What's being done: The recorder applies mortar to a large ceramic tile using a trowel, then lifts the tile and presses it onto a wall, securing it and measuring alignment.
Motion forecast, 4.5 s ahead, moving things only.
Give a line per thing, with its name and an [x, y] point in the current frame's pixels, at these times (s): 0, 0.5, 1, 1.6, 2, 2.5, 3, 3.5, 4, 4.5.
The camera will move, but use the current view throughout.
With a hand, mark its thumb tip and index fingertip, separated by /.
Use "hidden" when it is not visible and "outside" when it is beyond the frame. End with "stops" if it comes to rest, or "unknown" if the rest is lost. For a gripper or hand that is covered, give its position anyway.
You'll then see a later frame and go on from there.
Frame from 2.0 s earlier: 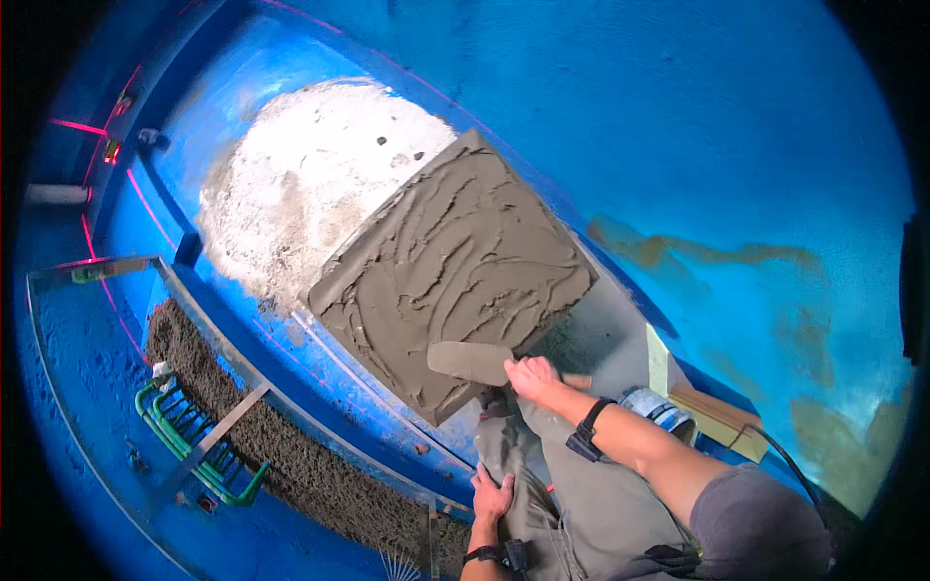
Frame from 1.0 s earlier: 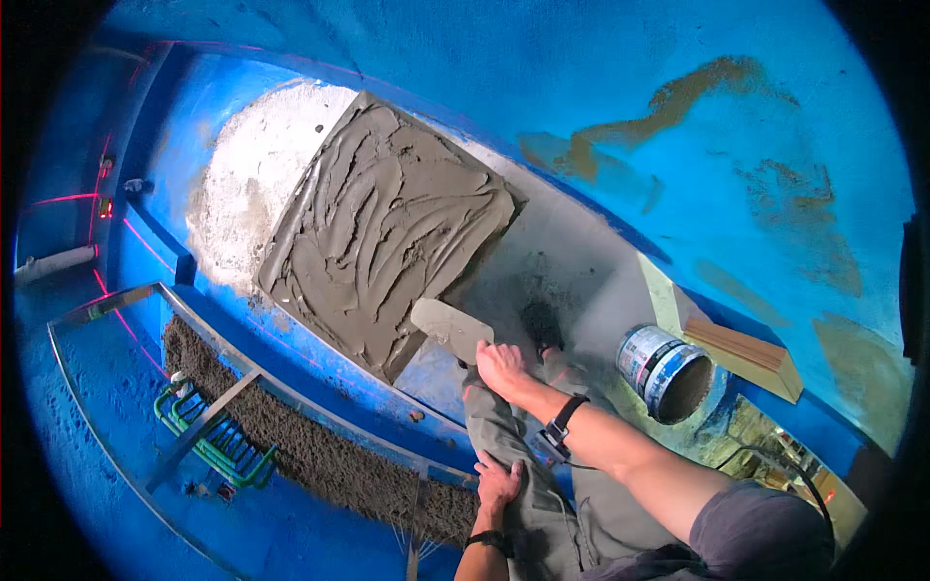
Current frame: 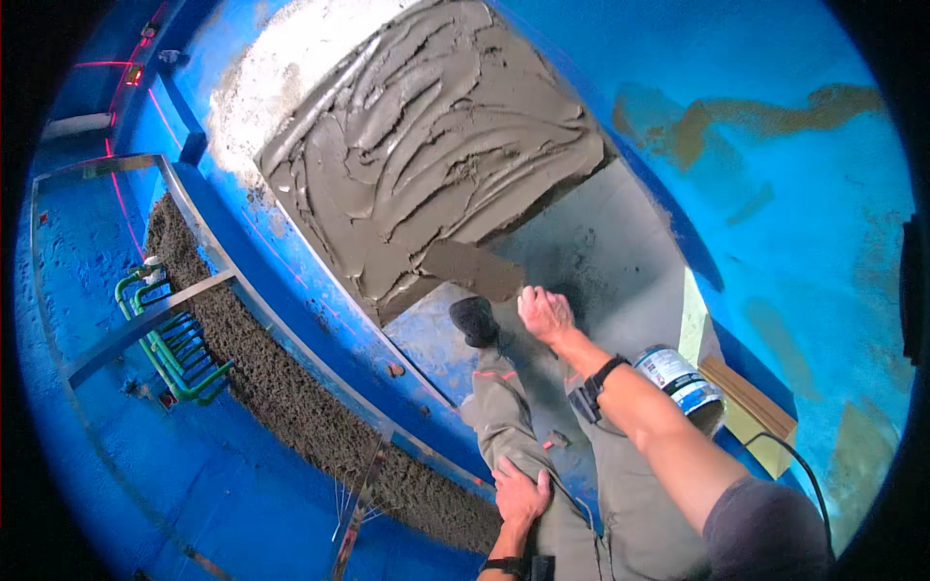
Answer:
large ceramic tile: [429, 153] [429, 153] [429, 153] [429, 153] [429, 153] [413, 160] [438, 204] [425, 203] [282, 85] [264, 90]
wooden-handled trowel: [482, 275] [673, 360] [661, 423] [694, 429] [686, 448] hidden hidden hidden hidden hidden
left hand: [543, 474]/[496, 461] [523, 471]/[475, 454] [510, 468]/[460, 449] [504, 467]/[457, 442] [416, 393]/[417, 399] [344, 294]/[359, 290] [362, 339]/[374, 337] [307, 363]/[328, 370] [121, 293]/[152, 273] [101, 230]/[133, 230]
right hand: [521, 304]/[527, 305] [665, 397]/[675, 392] [669, 460]/[675, 449] [665, 452]/[665, 450] [677, 339]/[684, 336] [583, 112]/[588, 124] [613, 175]/[612, 188] [642, 151]/[648, 175] outside outside

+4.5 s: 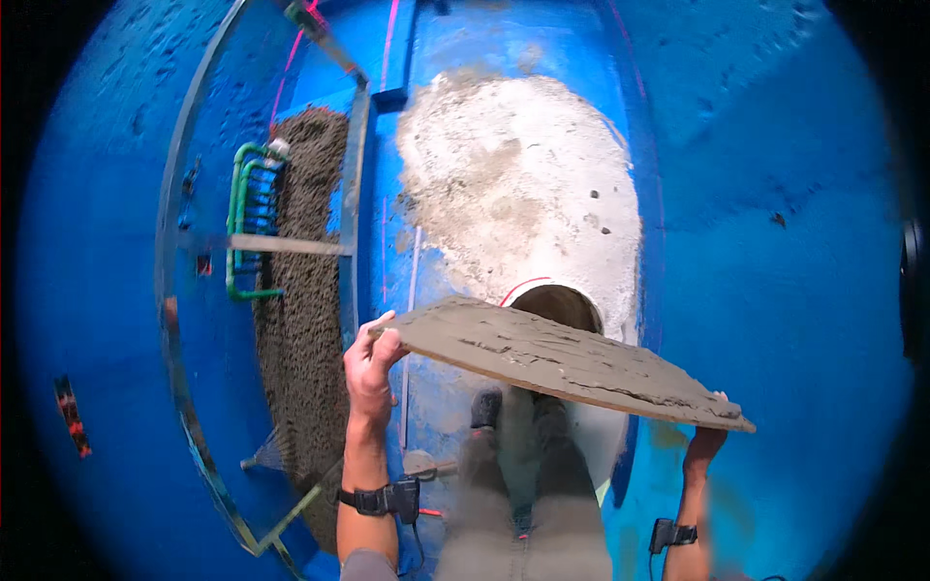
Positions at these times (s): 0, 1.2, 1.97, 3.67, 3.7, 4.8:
large ceramic tile: [549, 360] [552, 360] [582, 330] outside outside outside
left hand: [389, 330]/[394, 315] [434, 314]/[443, 294] [471, 315]/[447, 294] outside outside outside
right hand: [713, 411]/[718, 396] [710, 407]/[723, 392] [702, 385]/[701, 375] unknown

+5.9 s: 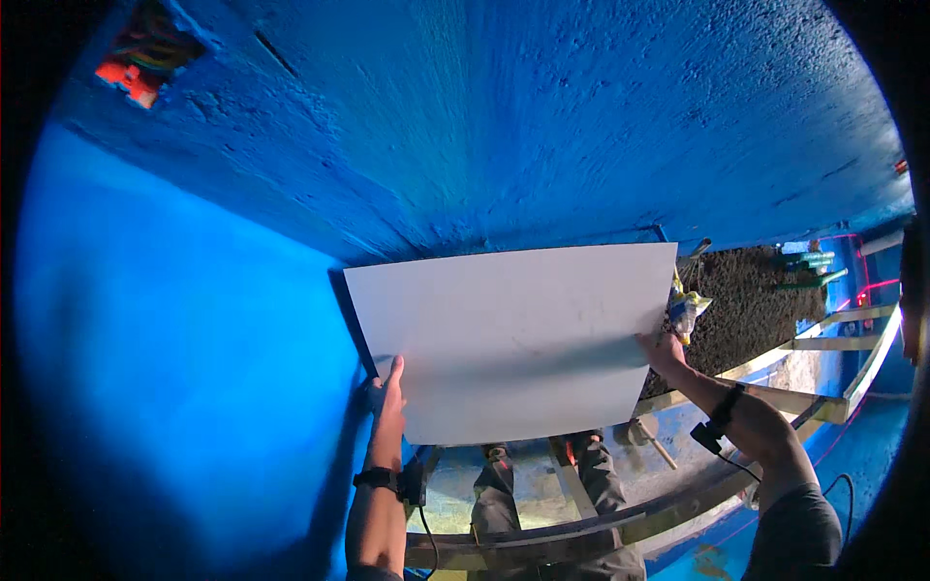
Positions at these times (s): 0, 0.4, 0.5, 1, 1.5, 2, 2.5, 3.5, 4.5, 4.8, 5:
large ceramic tile: [516, 343] [498, 350] [514, 339] [504, 337] [511, 338] [508, 343] [506, 344] [501, 348] [506, 350] [504, 351] [494, 355]
left hand: [404, 374]/[386, 372] [414, 385]/[406, 360] [411, 391]/[409, 355] [422, 380]/[413, 349] [423, 381]/[420, 355] [422, 387]/[420, 364] [425, 385]/[426, 367] [426, 388]/[428, 372] [425, 385]/[429, 372] stops
right hand: [637, 334]/[650, 332] [631, 341]/[640, 336] [624, 339]/[633, 339] [617, 331]/[624, 334] [605, 328]/[614, 334] [596, 326]/[606, 332] [590, 325]/[602, 332] [585, 327]/[597, 333] [585, 331]/[601, 331] [582, 330]/[595, 334] [580, 330]/[592, 334]

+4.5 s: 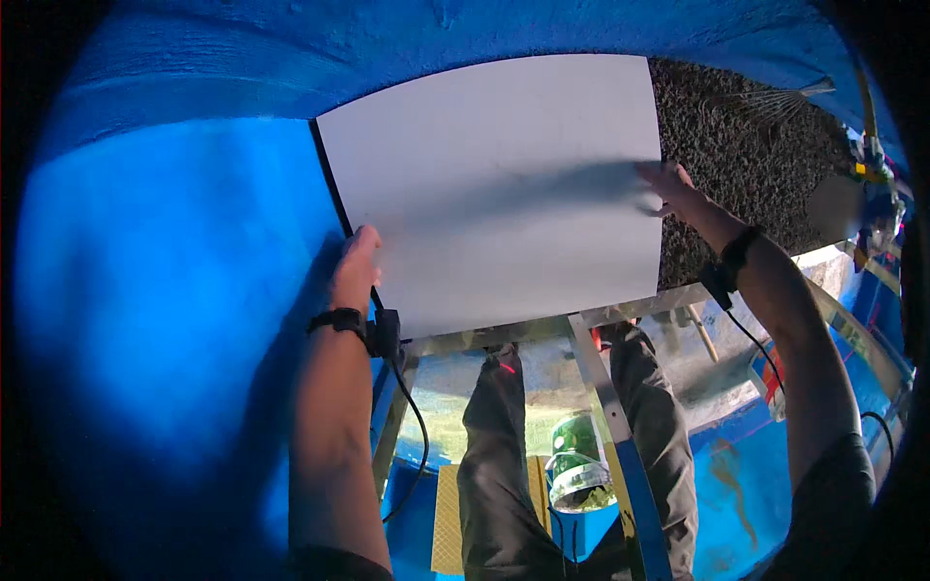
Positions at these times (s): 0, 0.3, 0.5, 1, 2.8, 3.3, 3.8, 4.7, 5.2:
large ceramic tile: [501, 193] [499, 194] [483, 203] [507, 193] [501, 303] [493, 189] [483, 175] [485, 148] [458, 178]
left hand: [373, 271]/[374, 248] [374, 262]/[378, 246] [375, 260]/[377, 246] [379, 231]/[368, 211] [472, 366]/[457, 372] [440, 290]/[439, 320] [445, 294]/[439, 311] [445, 285]/[444, 293] [427, 308]/[422, 326]
right hand: [632, 165]/[650, 167] [630, 164]/[643, 171] [627, 163]/[639, 171] [637, 191]/[648, 178] [687, 283]/[690, 269] [612, 147]/[620, 116] [592, 160]/[590, 128] [605, 193]/[600, 163] [617, 224]/[617, 213]

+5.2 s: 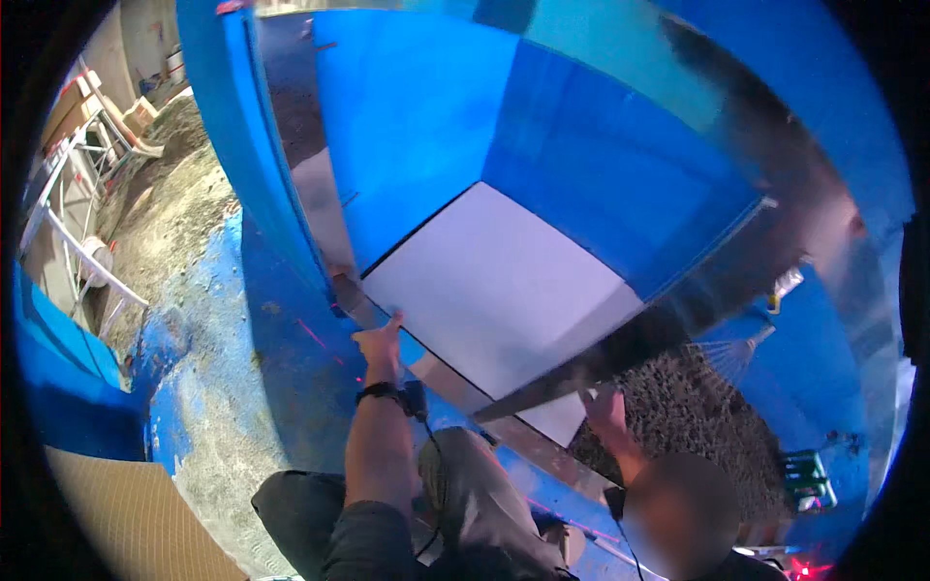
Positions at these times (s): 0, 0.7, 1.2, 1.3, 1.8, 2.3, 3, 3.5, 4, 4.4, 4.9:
large ceramic tile: [497, 302] [532, 305] stops
round-headed tiling mallet: [568, 545] [566, 549] [634, 530] [650, 467] [610, 276] [588, 246] [536, 258] [523, 246] [530, 255] [532, 270] [525, 272]
left hand: [396, 315]/[364, 331] [449, 346]/[443, 349] [470, 332]/[465, 342] [444, 325]/[438, 335] [464, 335]/[437, 351] [454, 338]/[433, 344] [466, 335]/[442, 343] [467, 336]/[445, 348] [468, 335]/[450, 343] [463, 332]/[448, 338] [457, 334]/[443, 337]
right hand: [584, 393]/[589, 389] [549, 571]/[553, 576] [630, 572]/[633, 572] [644, 526]/[644, 529] [629, 360]/[634, 360] [608, 314]/[615, 295] [566, 305]/[564, 295] [558, 289]/[557, 274] [566, 306]/[567, 290] [570, 314]/[568, 298] [562, 315]/[562, 300]

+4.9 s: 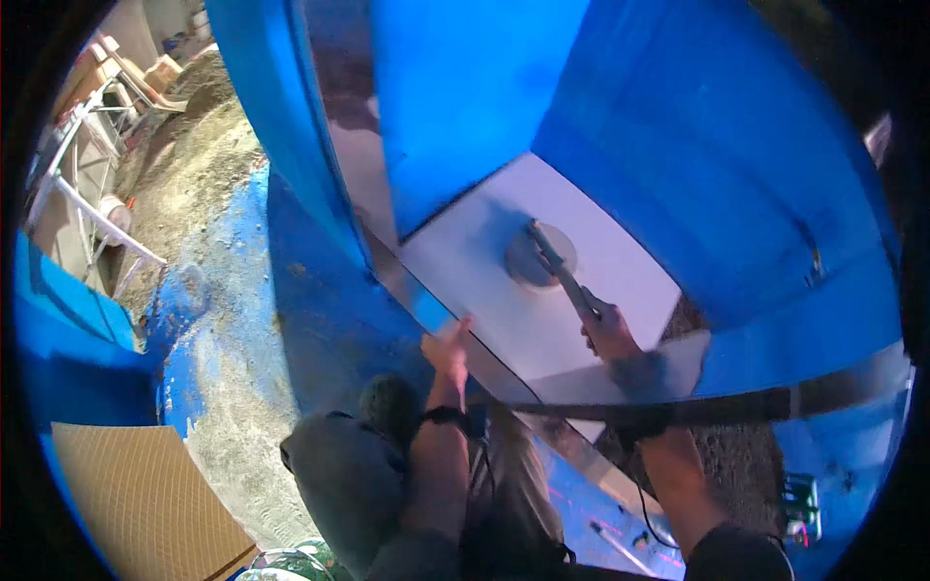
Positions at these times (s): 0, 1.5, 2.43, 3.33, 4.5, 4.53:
round-headed tiling mallet: [543, 259] [626, 279] [598, 317] [592, 317] [543, 248] [543, 239]
right hand: [579, 307]/[579, 290] [632, 368]/[635, 349] [618, 404]/[620, 392] [621, 391]/[618, 403] [578, 309]/[579, 290] [579, 305]/[579, 284]

